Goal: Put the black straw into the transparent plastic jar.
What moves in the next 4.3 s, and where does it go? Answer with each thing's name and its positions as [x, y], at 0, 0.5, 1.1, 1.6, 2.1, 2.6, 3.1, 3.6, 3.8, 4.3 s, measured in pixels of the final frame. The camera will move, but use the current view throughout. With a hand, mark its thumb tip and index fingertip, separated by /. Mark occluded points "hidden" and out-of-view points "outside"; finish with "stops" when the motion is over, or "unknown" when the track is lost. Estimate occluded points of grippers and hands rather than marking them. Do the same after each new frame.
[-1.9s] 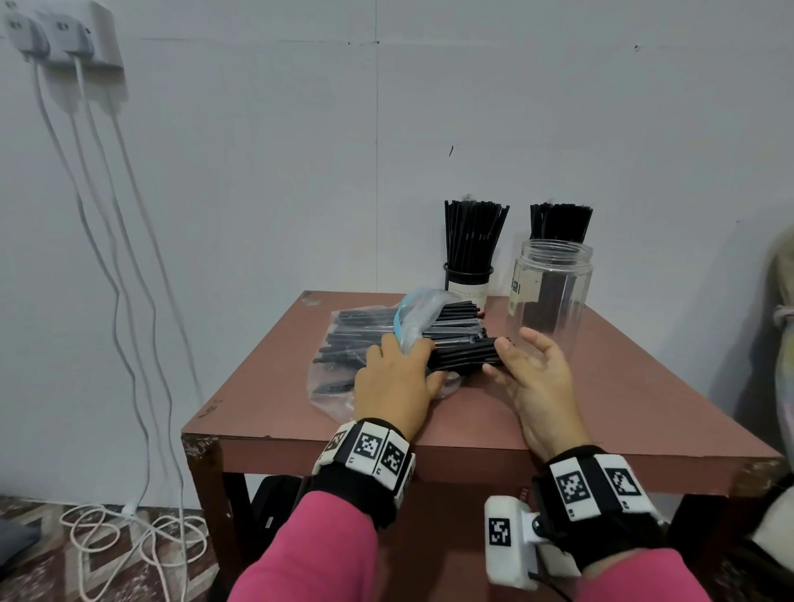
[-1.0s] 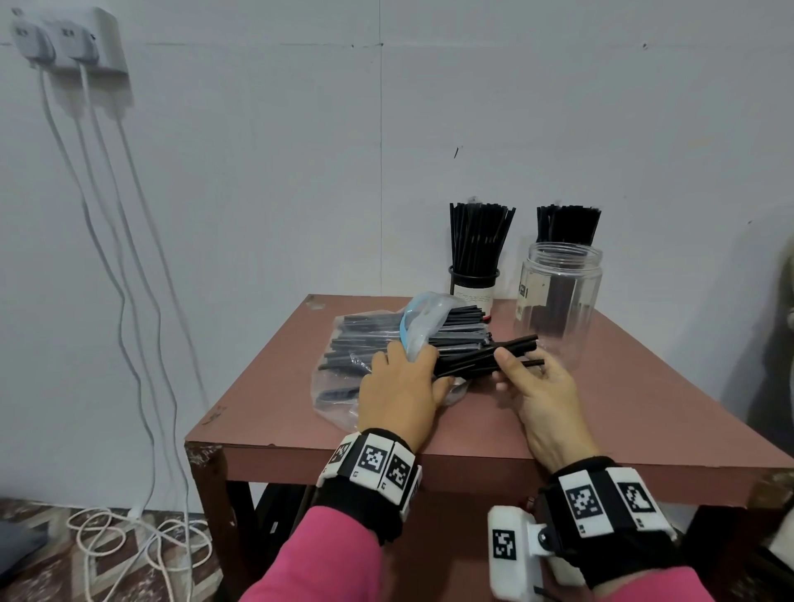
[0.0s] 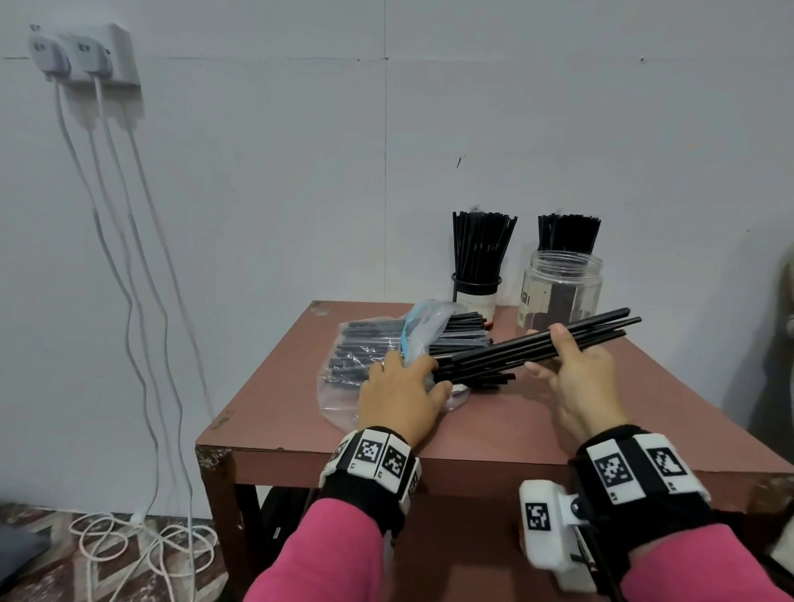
bunch of black straws: [533, 348] [622, 242] [568, 279] [562, 306] stops
left hand: [448, 378]/[432, 364] [444, 378]/[432, 369] [445, 377]/[433, 368] [446, 377]/[433, 368] [446, 377]/[432, 367] [445, 377]/[435, 362] [444, 380]/[447, 355] [446, 382]/[447, 360] [445, 380]/[441, 358] [448, 381]/[440, 356]
right hand: [554, 324]/[542, 334] [639, 218]/[631, 228] [566, 249]/[575, 267] [568, 228]/[586, 239] [566, 260]/[568, 250] [479, 380]/[483, 371] [480, 375]/[500, 358] [465, 386]/[467, 375] [484, 378]/[485, 368] [496, 372]/[492, 361]

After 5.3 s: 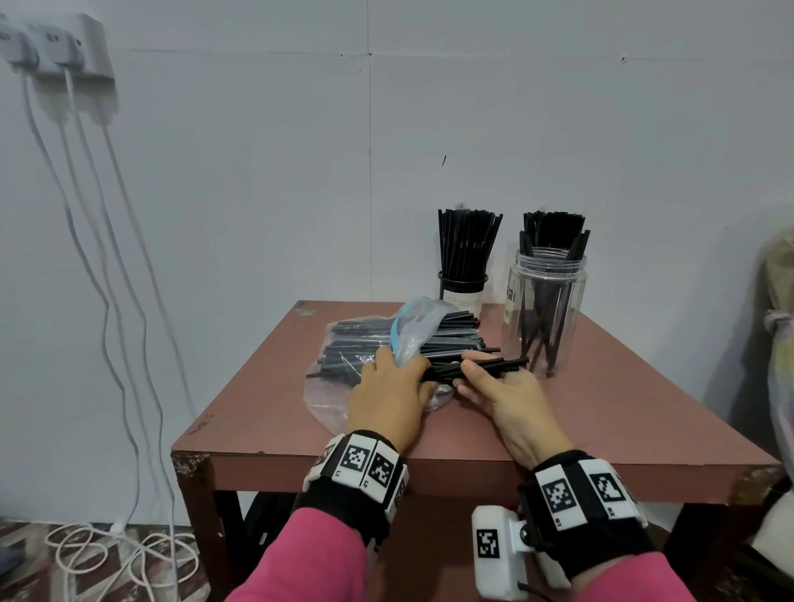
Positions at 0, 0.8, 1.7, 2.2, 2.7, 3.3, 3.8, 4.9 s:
small bunch of black straws: [452, 370] [471, 364] [578, 283] [617, 139] [558, 273] hidden hidden hidden
left hand: [433, 378]/[423, 365] [430, 377]/[422, 361] [425, 375]/[414, 369] [426, 374]/[416, 369] [425, 374]/[415, 371] [426, 373]/[417, 367] [428, 376]/[419, 339] [431, 380]/[426, 360]
right hand: [465, 364]/[462, 353] [487, 356]/[496, 354] [586, 259]/[579, 263] [603, 121]/[603, 131] [542, 248]/[581, 191] [519, 269]/[510, 266] [463, 391]/[475, 377] [447, 387]/[455, 371]

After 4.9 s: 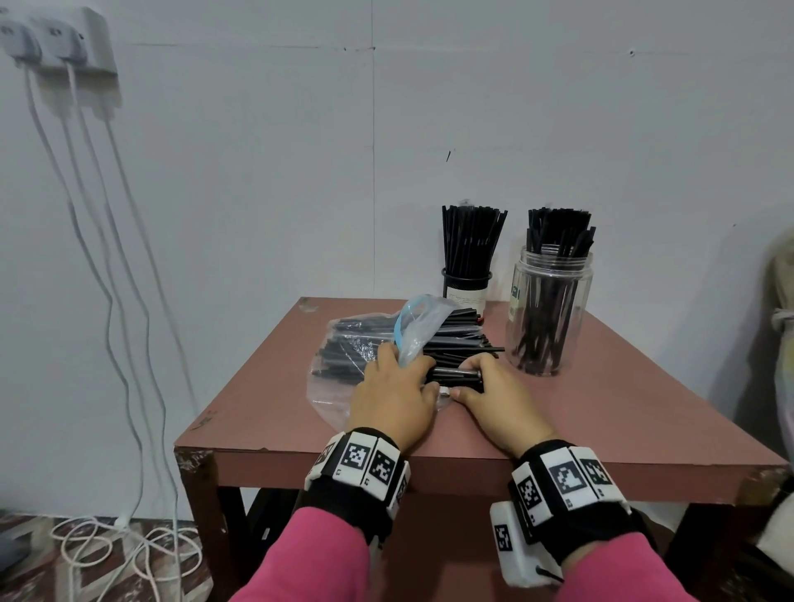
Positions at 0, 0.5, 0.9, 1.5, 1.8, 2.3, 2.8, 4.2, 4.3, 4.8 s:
bunch of black straws: [449, 376] [449, 361] [448, 356] [448, 360] [449, 358] [441, 360] [455, 360] [655, 124] [648, 147] [609, 203]
left hand: [435, 378]/[429, 357] [434, 376]/[422, 346] [432, 366]/[418, 349] [434, 370]/[420, 349] [433, 368]/[419, 350] [429, 371]/[426, 347] [426, 372]/[415, 353] [425, 370]/[410, 365] stops
right hand: [450, 385]/[458, 369] [474, 376]/[490, 343] [491, 349]/[472, 352] [500, 336]/[473, 349] [463, 368]/[464, 347] [449, 346]/[447, 349] [482, 336]/[484, 350] [668, 79]/[690, 91] [659, 107]/[679, 117] [618, 163]/[630, 176]

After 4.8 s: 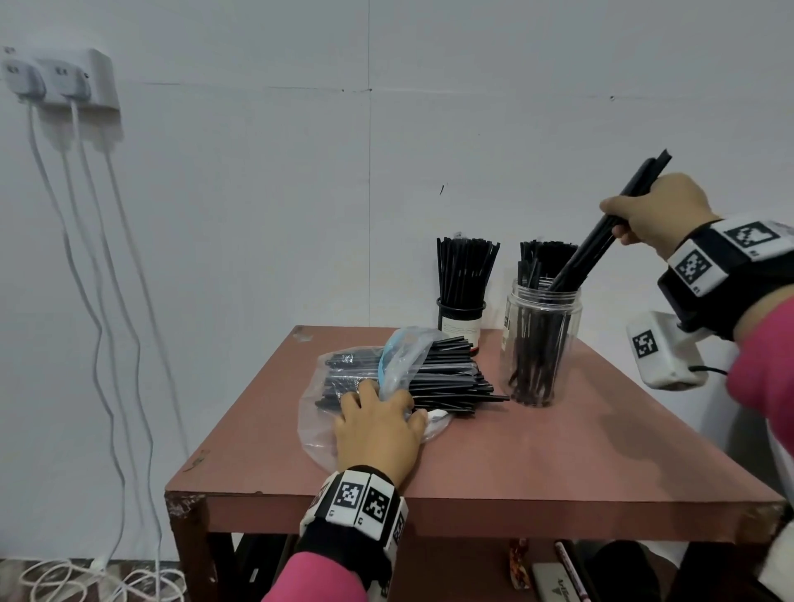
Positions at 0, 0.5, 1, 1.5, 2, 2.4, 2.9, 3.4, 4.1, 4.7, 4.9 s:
bunch of black straws: [598, 242] [547, 320] [544, 321] hidden hidden hidden hidden hidden hidden hidden hidden
left hand: [422, 403]/[409, 400] [423, 404]/[409, 400] [422, 404]/[408, 398] [423, 403]/[408, 396] [428, 410]/[416, 372] [428, 410]/[417, 376] [428, 409]/[422, 379] [422, 402]/[413, 384] [419, 398]/[411, 382] [420, 396]/[432, 362] [421, 408]/[438, 357]
right hand: [605, 203]/[617, 216] [532, 254]/[570, 241] [549, 233]/[550, 209] [461, 410]/[483, 393] [446, 422]/[470, 395] [458, 412]/[466, 389] [453, 418]/[451, 393] [449, 417]/[466, 392] [445, 427]/[454, 375] [468, 389]/[480, 371] [477, 383]/[480, 374]

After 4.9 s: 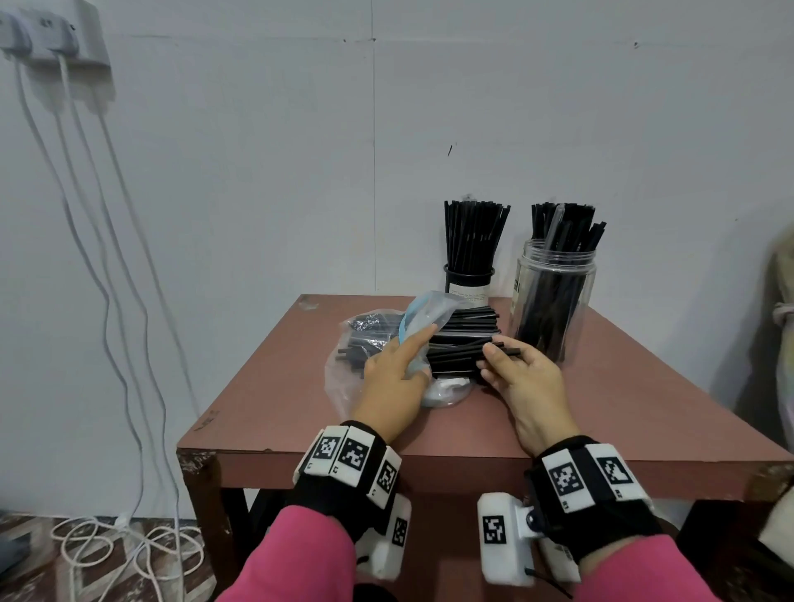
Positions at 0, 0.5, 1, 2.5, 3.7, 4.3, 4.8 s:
bunch of black straws: [452, 357] [453, 352] [446, 353] [579, 294] [602, 160] [626, 165] [557, 277]
left hand: [428, 371]/[446, 319] [446, 358]/[440, 333] [436, 390]/[411, 335] stops
right hand: [486, 346]/[489, 338] [466, 339]/[462, 339] [458, 337]/[455, 336] [580, 271]/[577, 273] [583, 152]/[603, 148] [624, 152]/[641, 133] [572, 178]/[621, 144]

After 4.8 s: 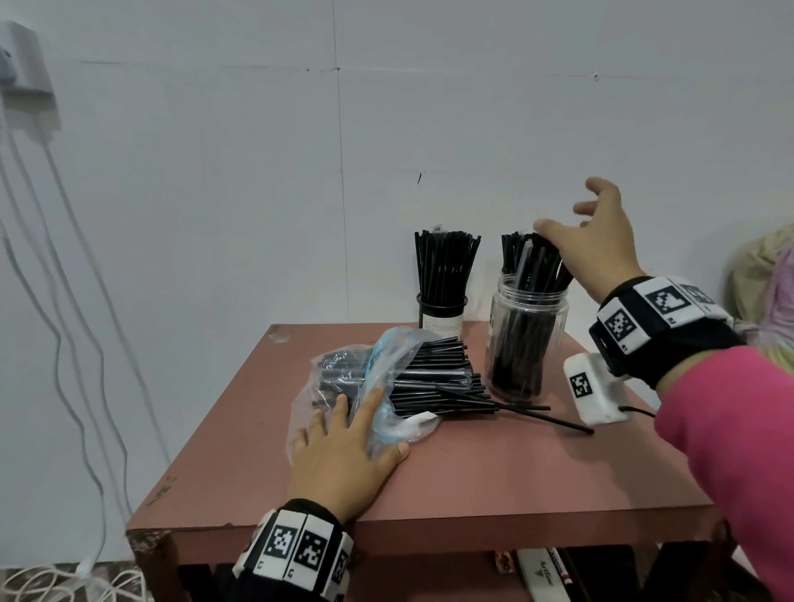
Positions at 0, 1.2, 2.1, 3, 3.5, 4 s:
pair of black straws: [506, 407] [520, 385] [550, 264] hidden hidden hidden
left hand: [405, 438]/[379, 379] [407, 438]/[380, 378] [407, 438]/[379, 378] [405, 438]/[379, 378] [407, 439]/[385, 380] [434, 426]/[420, 383]
right hand: [538, 220]/[584, 185] [522, 371]/[521, 379] [533, 259]/[564, 230] [502, 350]/[498, 346] [470, 392]/[469, 390] [457, 388]/[457, 388]

